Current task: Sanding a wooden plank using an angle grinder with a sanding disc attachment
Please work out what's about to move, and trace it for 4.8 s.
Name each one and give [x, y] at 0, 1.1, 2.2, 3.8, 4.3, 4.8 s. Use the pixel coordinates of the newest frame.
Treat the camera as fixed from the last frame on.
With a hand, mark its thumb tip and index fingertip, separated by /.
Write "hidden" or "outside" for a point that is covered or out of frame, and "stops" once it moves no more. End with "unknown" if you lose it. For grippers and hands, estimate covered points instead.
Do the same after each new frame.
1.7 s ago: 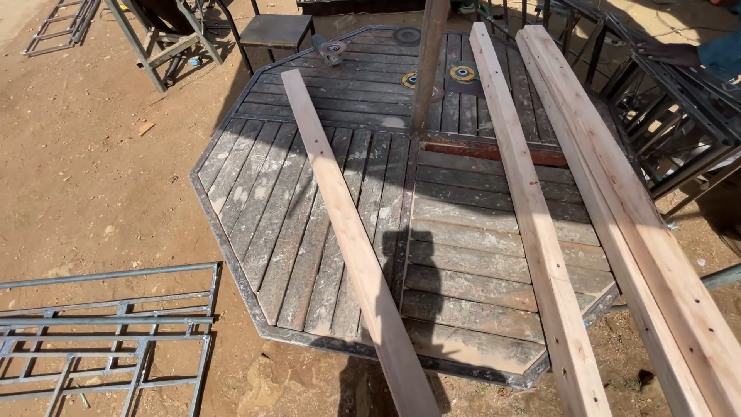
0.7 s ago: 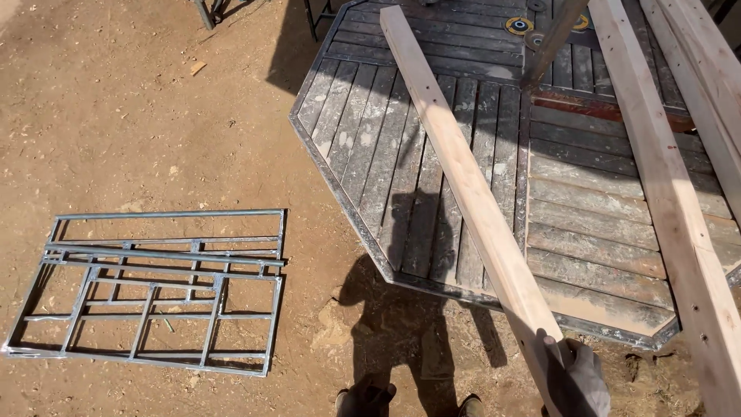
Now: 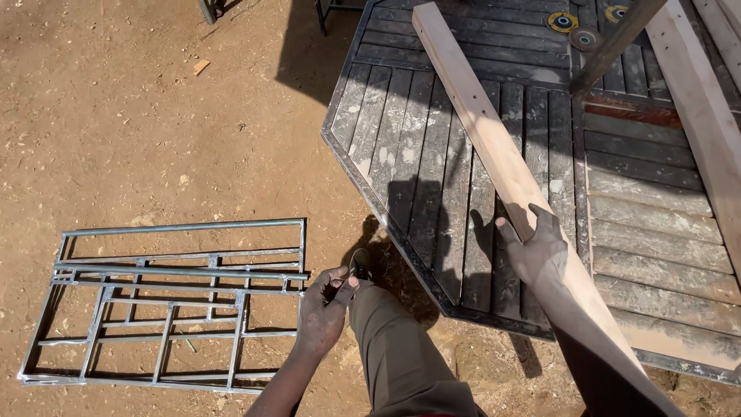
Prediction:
pale wooden plank with drilled holes: [529, 211] [495, 66] [459, 89] [479, 137] stops
left hand: [353, 277]/[347, 269] [350, 59]/[349, 69] outside outside outside outside
right hand: [500, 222]/[538, 207] [440, 65]/[474, 65] [402, 82]/[450, 90] outside unknown

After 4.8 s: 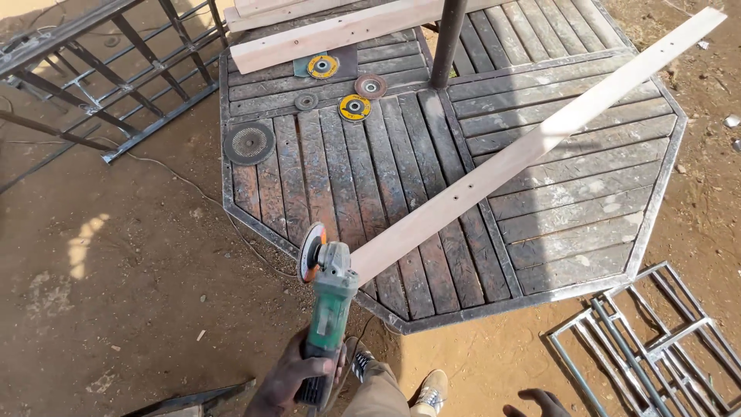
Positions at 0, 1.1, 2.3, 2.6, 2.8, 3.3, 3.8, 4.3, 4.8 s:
pale wooden plank with drilled holes: [562, 125] [562, 125] [562, 125] [552, 136] [545, 147] stops
green angle grinder with sanding disc: [329, 315] [537, 344] [326, 303] [303, 345] [312, 345] [385, 284] [385, 296] [390, 287] [389, 278]
left hand: [335, 361]/[343, 344] outside/[484, 416] [340, 325]/[320, 312] [312, 371]/[296, 351] [323, 368]/[306, 350] [391, 298]/[372, 281] [392, 313]/[366, 293] [398, 307]/[376, 280] [399, 291]/[376, 277]
right hand: [499, 399]/[512, 385] [532, 317]/[530, 319] [419, 265]/[427, 263] [471, 204]/[470, 161] [479, 203]/[467, 164] [495, 203]/[462, 169] stops

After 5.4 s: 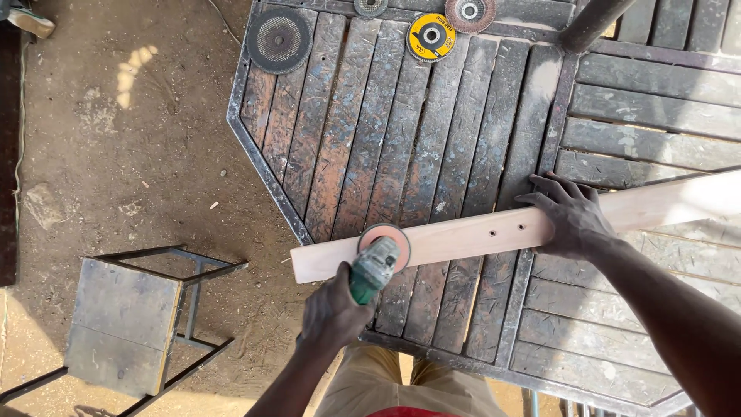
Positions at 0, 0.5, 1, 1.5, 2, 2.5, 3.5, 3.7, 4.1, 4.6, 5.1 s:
pale wooden plank with drilled holes: [662, 203] [669, 202] [655, 205] [644, 207] [647, 206] [648, 203] [500, 224] [502, 219] [501, 210] [509, 213] [512, 211]
green angle grinder with sanding disc: [362, 286] [373, 294] [342, 305] [333, 319] [325, 314] [308, 293] [230, 281] [199, 248] [201, 218] [330, 225] [326, 212]
left hand: [367, 307]/[348, 270] [377, 316]/[361, 279] [346, 329]/[324, 288] [340, 342]/[322, 314] [328, 336]/[315, 311] [319, 314]/[299, 291] [244, 299]/[227, 280] [216, 266]/[193, 249] [212, 238]/[194, 219] [332, 244]/[321, 213] [332, 231]/[317, 204]
right hand: [535, 252]/[518, 197] [535, 250]/[519, 195] [536, 250]/[518, 196] [540, 248]/[518, 197] [549, 253]/[533, 187] [592, 244]/[615, 182] [460, 219]/[476, 186] [499, 191]/[507, 194] [494, 196]/[506, 206] [519, 186]/[527, 207] [531, 179]/[533, 199]

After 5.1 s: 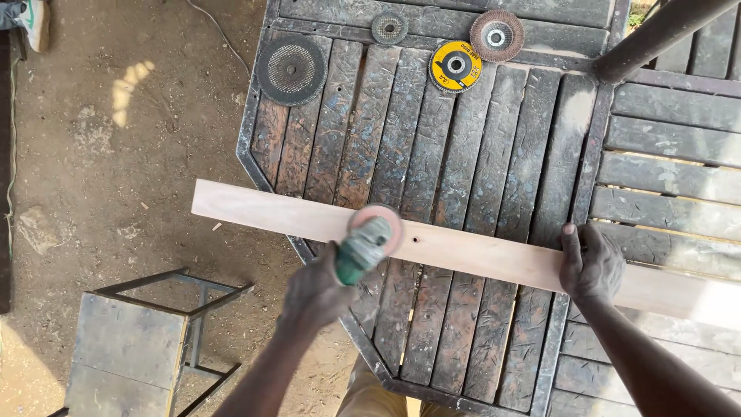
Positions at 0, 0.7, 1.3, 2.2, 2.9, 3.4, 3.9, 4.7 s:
pale wooden plank with drilled holes: [556, 270] [554, 270] [551, 269] [564, 273] [542, 273] [481, 279] stops
green angle grinder with sanding disc: [350, 264] [422, 306] [225, 273] [383, 299] [456, 306] [327, 301] [358, 292] [261, 289]
left hand: [356, 286]/[339, 255] [415, 327]/[403, 292] [253, 291]/[223, 276] [391, 318]/[373, 289] [456, 324]/[445, 290] [340, 328]/[321, 293] [361, 322]/[348, 278] [286, 316]/[267, 291]
right hand: [569, 226]/[569, 244] [564, 227]/[570, 245] [561, 228]/[569, 246] [623, 227]/[603, 223] [685, 333]/[699, 282] [598, 341]/[599, 283] stops

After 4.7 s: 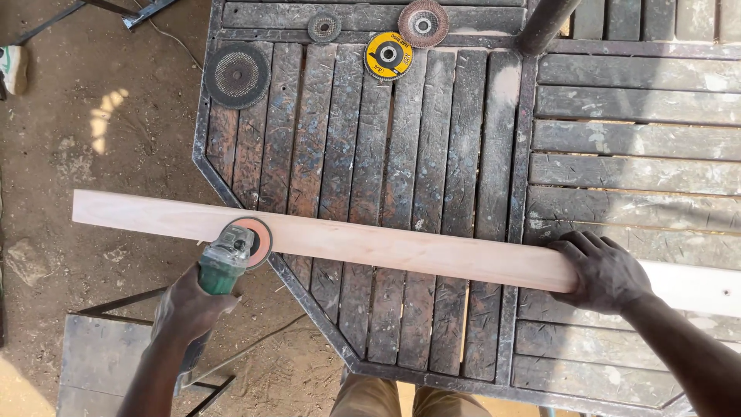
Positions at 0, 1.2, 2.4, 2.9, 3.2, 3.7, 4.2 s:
green angle grinder with sanding disc: [217, 276] [293, 288] [509, 284] [358, 264] [440, 274] [473, 305] [449, 301]
left hand: [241, 300]/[224, 279] [291, 310]/[292, 265] [488, 302]/[503, 256] [363, 290]/[352, 247] [432, 299]/[433, 255] [457, 324]/[465, 280] [436, 322]/[447, 273]
right hand: [551, 298]/[552, 247] [555, 296]/[553, 247] [697, 293]/[692, 258] [700, 292]/[693, 254] [719, 270]/[700, 250] [717, 268]/[714, 256] [700, 276]/[706, 254]

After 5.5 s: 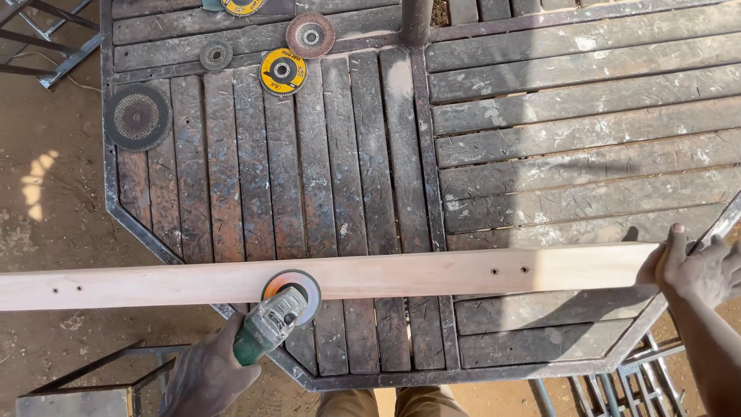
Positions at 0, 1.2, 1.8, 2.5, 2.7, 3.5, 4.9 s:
pale wooden plank with drilled holes: [284, 277] [314, 277] [312, 282] [316, 288] [311, 294] [379, 283] [413, 292]
green angle grinder with sanding disc: [251, 342] [356, 310] [415, 296] [233, 345] [268, 343] [454, 329] [541, 308]
left hand: [254, 368]/[247, 320] [354, 338]/[347, 300] [404, 323]/[405, 278] [242, 372]/[228, 345] [273, 369]/[261, 338] [459, 355]/[441, 316] [549, 337]/[528, 295]
right hand: [673, 226]/[705, 238] [674, 222]/[706, 244] [676, 222]/[712, 247] [676, 225]/[714, 249] [674, 223]/[710, 249] [687, 225]/[731, 240] outside/[716, 268]

